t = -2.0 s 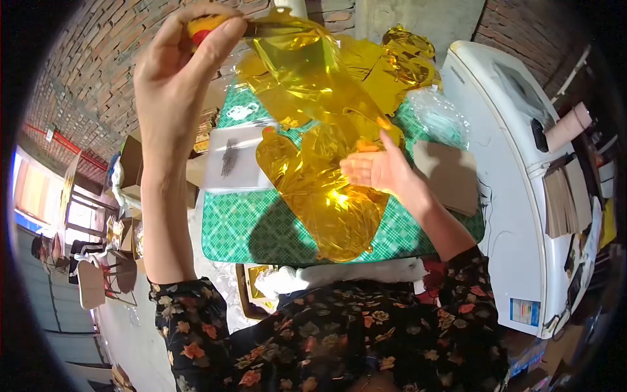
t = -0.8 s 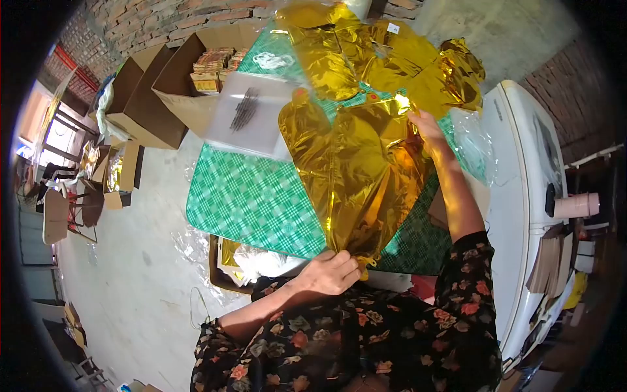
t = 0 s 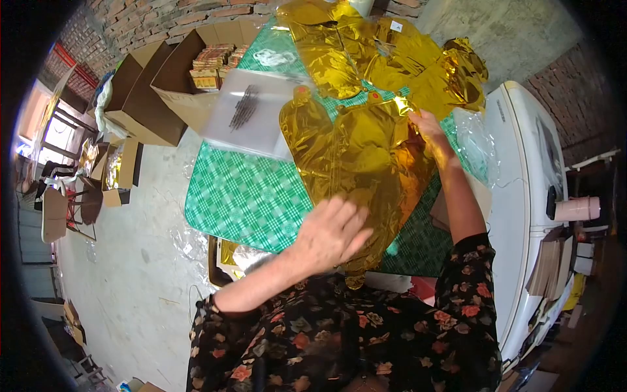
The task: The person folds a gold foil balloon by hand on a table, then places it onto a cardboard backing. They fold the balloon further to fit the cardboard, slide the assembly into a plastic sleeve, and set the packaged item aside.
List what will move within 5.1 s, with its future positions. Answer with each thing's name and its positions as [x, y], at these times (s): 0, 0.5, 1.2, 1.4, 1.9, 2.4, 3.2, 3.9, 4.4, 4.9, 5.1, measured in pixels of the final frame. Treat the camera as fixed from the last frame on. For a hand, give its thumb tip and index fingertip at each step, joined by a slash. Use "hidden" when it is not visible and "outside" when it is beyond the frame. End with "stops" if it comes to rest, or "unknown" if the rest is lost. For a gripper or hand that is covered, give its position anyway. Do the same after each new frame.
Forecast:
left hand: [367, 235]/[361, 211] [382, 157]/[369, 124] [381, 158]/[366, 124] [378, 158]/[364, 125] [379, 148]/[363, 114] [321, 135]/[325, 112] [322, 142]/[324, 119] stops
right hand: [411, 112]/[407, 113] [406, 112]/[399, 115] [410, 106]/[417, 96] [365, 131]/[363, 110] [370, 120]/[368, 97] [347, 145]/[336, 131] [350, 158]/[340, 144] [352, 159]/[342, 145] [351, 161]/[345, 145] [350, 170]/[341, 148] [350, 170]/[341, 147]

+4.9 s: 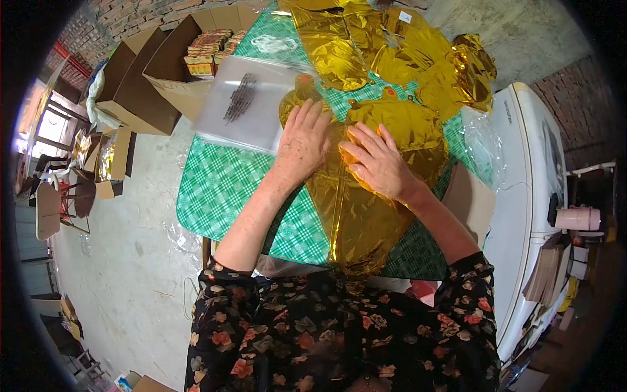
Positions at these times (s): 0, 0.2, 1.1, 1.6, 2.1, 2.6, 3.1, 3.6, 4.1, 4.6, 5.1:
right hand: [354, 168]/[345, 145] [354, 168]/[346, 144] [365, 155]/[366, 140] [404, 138]/[407, 122] [424, 123]/[427, 116] [434, 123]/[443, 124] [431, 121]/[440, 124] [430, 115]/[440, 119] [423, 125]/[422, 117] [403, 144]/[404, 135] [403, 149]/[403, 138]

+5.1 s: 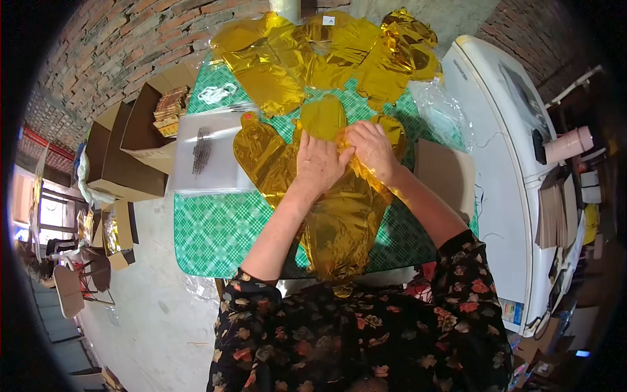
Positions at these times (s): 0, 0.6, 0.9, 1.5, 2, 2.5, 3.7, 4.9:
left hand: [350, 150]/[332, 129] [348, 127]/[351, 109] [342, 134]/[345, 115] [341, 136]/[344, 114] [341, 136]/[342, 113] [342, 136]/[344, 115] [348, 138]/[341, 115] [343, 141]/[346, 115]
right hand: [353, 147]/[349, 137] [354, 144]/[350, 136] [352, 144]/[351, 138] [354, 150]/[355, 145] [354, 121]/[346, 114] [356, 109]/[352, 102] [384, 124]/[380, 126] [345, 179]/[347, 155]

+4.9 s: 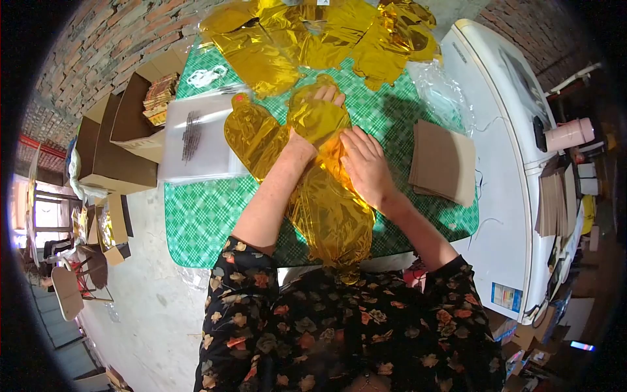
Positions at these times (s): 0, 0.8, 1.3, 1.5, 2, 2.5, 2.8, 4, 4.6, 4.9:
gold foil crown-shaped balloon: [318, 171] [319, 173] [318, 173] [317, 174] [317, 174] [320, 179] [319, 182] [325, 184] [328, 181] [318, 181]
left hand: [340, 122]/[342, 94] [341, 127]/[346, 97] [307, 74]/[299, 70] [317, 106]/[303, 86] [352, 128]/[352, 108] [345, 126]/[350, 106] [348, 130]/[351, 107] [339, 129]/[351, 106] stops
right hand: [343, 161]/[345, 136] [332, 168]/[341, 136] [332, 168]/[341, 136] [332, 168]/[341, 135] [332, 167]/[343, 136] [334, 186]/[343, 149] [345, 236]/[354, 198] [368, 186]/[364, 169] [368, 204]/[364, 187] [334, 200]/[337, 174]

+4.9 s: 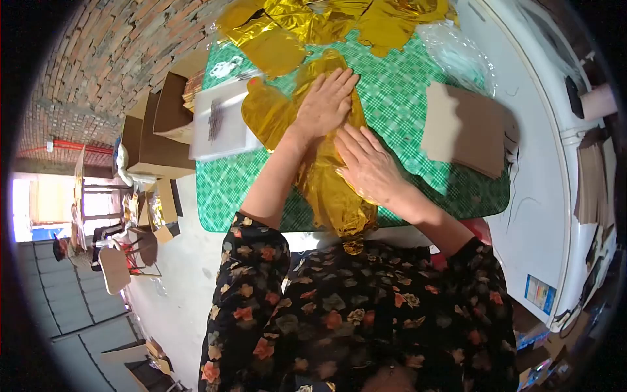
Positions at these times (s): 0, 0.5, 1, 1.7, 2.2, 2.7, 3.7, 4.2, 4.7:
left hand: [349, 100]/[357, 75] [350, 100]/[353, 73] [318, 92]/[312, 64] [255, 155]/[263, 148] [270, 130]/[275, 137] [271, 112]/[277, 102] [311, 105]/[304, 85] [306, 107]/[295, 85] [319, 118]/[301, 95]
right hand: [340, 167]/[341, 141] [349, 98]/[347, 92] [349, 109]/[342, 97] [339, 113]/[333, 102] [339, 115]/[333, 103] [338, 116]/[332, 104] [342, 109]/[345, 89] [340, 110]/[338, 99] [341, 112]/[339, 99]

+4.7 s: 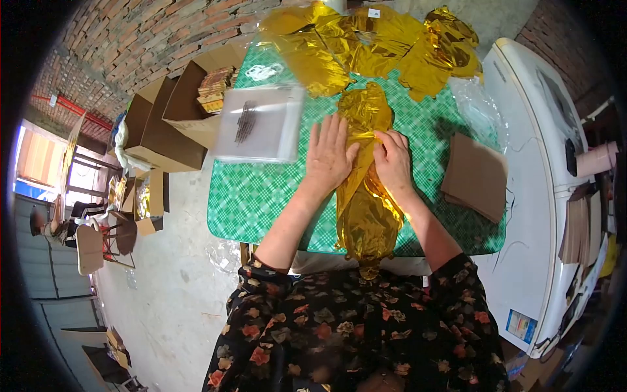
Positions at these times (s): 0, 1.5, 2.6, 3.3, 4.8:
gold foil crown-shaped balloon: [366, 176] [360, 175] [354, 170] stops
left hand: [356, 146]/[343, 120] [304, 154]/[296, 152] [382, 195]/[378, 172] stops
right hand: [378, 145]/[378, 132] [377, 140]/[386, 118] [344, 116]/[332, 112] [335, 114]/[342, 113] [354, 115]/[346, 111]

